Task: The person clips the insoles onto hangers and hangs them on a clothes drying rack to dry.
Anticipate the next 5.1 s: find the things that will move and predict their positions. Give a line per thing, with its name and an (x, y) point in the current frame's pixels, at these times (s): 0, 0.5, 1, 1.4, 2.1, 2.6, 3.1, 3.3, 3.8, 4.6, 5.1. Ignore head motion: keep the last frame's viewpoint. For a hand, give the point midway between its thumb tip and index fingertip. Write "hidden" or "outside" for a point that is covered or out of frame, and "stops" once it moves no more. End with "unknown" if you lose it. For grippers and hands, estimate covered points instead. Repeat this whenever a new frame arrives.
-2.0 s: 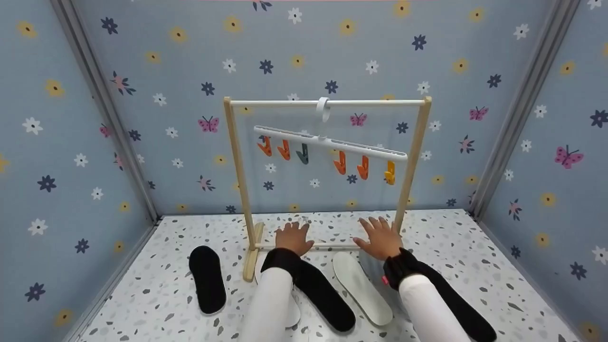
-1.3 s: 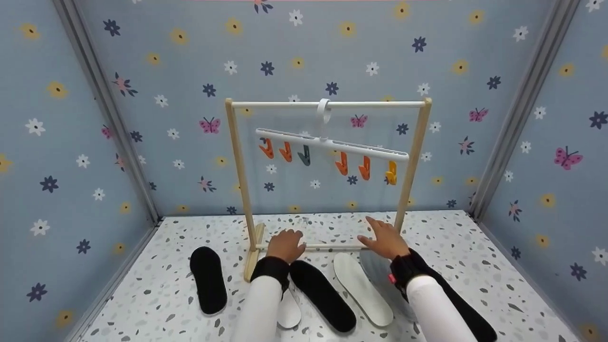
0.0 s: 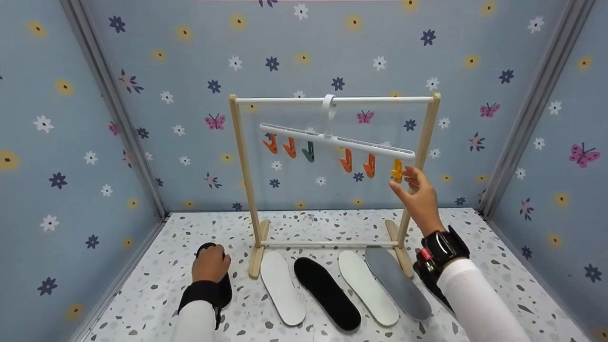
black insole: (219, 279) (219, 279) (216, 271) (216, 271) (219, 268) (229, 257) (244, 254) (252, 251) (274, 248) (320, 252) (342, 254)
left hand: (219, 249) (195, 265) (203, 270) (205, 271) (202, 267) (213, 257) (227, 254) (235, 254) (259, 249) (305, 251) (325, 251)

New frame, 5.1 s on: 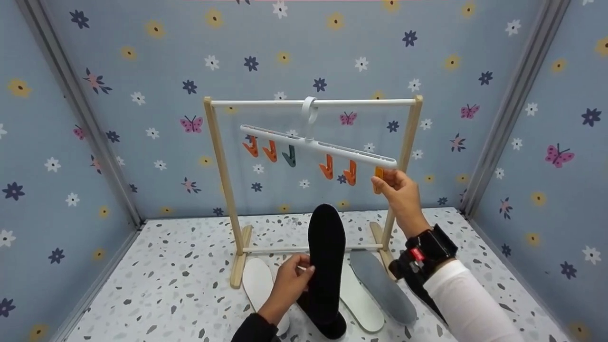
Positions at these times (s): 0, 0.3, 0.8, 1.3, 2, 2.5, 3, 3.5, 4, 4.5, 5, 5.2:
black insole: (326, 263) (338, 260) (350, 258) (363, 256) (372, 249) (372, 245) (374, 246) (375, 241) (375, 234) (376, 227) (374, 226) (371, 223)
left hand: (308, 259) (320, 257) (331, 256) (343, 253) (351, 246) (353, 242) (354, 243) (350, 247) (339, 258) (298, 268) (254, 277) (248, 279)

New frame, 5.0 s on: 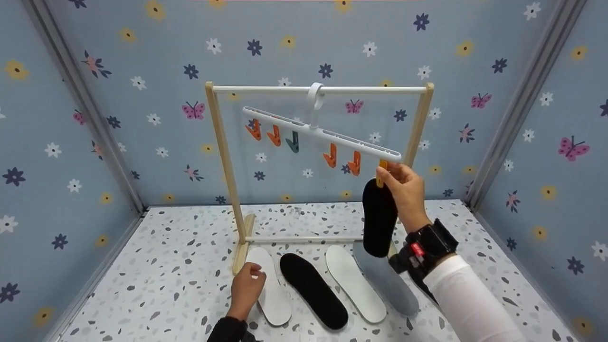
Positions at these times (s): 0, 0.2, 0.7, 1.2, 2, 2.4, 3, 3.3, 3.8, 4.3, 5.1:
black insole: (379, 218) (376, 215) (366, 212) stops
white insole: (270, 286) (270, 286) (270, 286) (268, 286) (264, 286) (260, 288) (264, 280) (275, 272) (294, 264) (311, 249) (328, 240)
left hand: (257, 266) (250, 268) (244, 273) (250, 277) (251, 275) (246, 268) (255, 258) (266, 252) (283, 244) (301, 229) (313, 223)
right hand: (373, 163) (374, 162) (386, 167) (360, 168) (353, 155) (349, 154) stops

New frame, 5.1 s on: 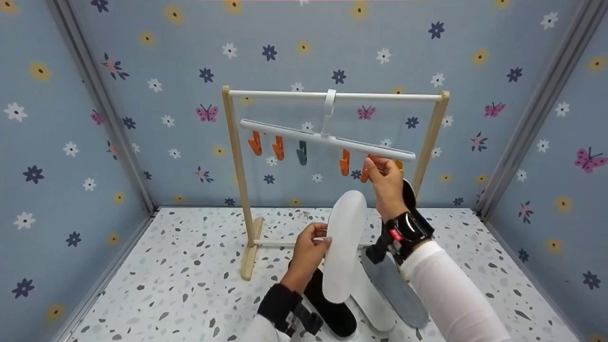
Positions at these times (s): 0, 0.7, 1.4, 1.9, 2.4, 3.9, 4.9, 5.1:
white insole: (344, 247) (351, 240) (355, 236) (354, 233) (352, 232) (351, 217) (356, 216) (356, 216)
left hand: (324, 228) (331, 223) (336, 216) (335, 213) (333, 214) (297, 239) (281, 271) (287, 277)
right hand: (361, 156) (365, 154) (366, 154) (364, 155) (360, 157) (356, 164) (365, 183) (366, 186)

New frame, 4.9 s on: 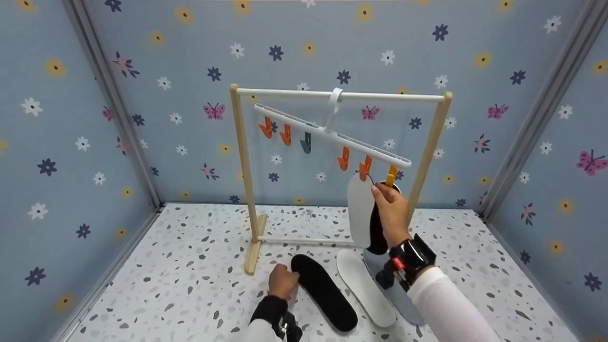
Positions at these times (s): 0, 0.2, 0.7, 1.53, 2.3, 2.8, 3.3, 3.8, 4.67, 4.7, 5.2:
black insole: (325, 293) (325, 293) (325, 293) (324, 292) (325, 287) (326, 281) (327, 278) (333, 272) (335, 270) stops
left hand: (284, 266) (289, 272) (294, 269) (295, 266) (298, 257) (303, 249) (310, 245) (317, 243) stops
right hand: (367, 181) (369, 184) (372, 187) (358, 194) (350, 189) (348, 186) (343, 176) (340, 163) (337, 147) stops

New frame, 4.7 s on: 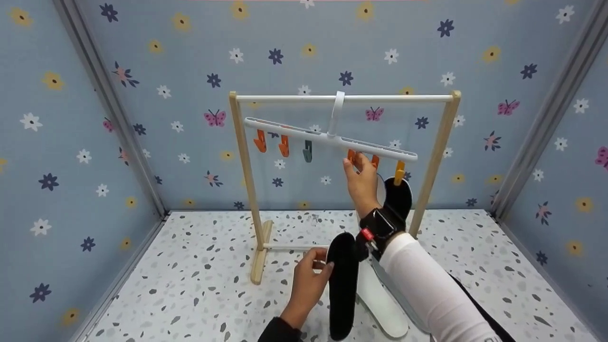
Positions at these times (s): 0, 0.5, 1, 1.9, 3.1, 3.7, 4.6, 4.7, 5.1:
black insole: (343, 285) (341, 283) (340, 274) (348, 262) (356, 245) (360, 238) (358, 231) (357, 231) (357, 226)
left hand: (326, 253) (324, 250) (322, 241) (329, 226) (336, 208) (338, 200) (338, 195) (337, 196) (336, 203)
right hand: (342, 151) (343, 153) (344, 154) (353, 155) stops

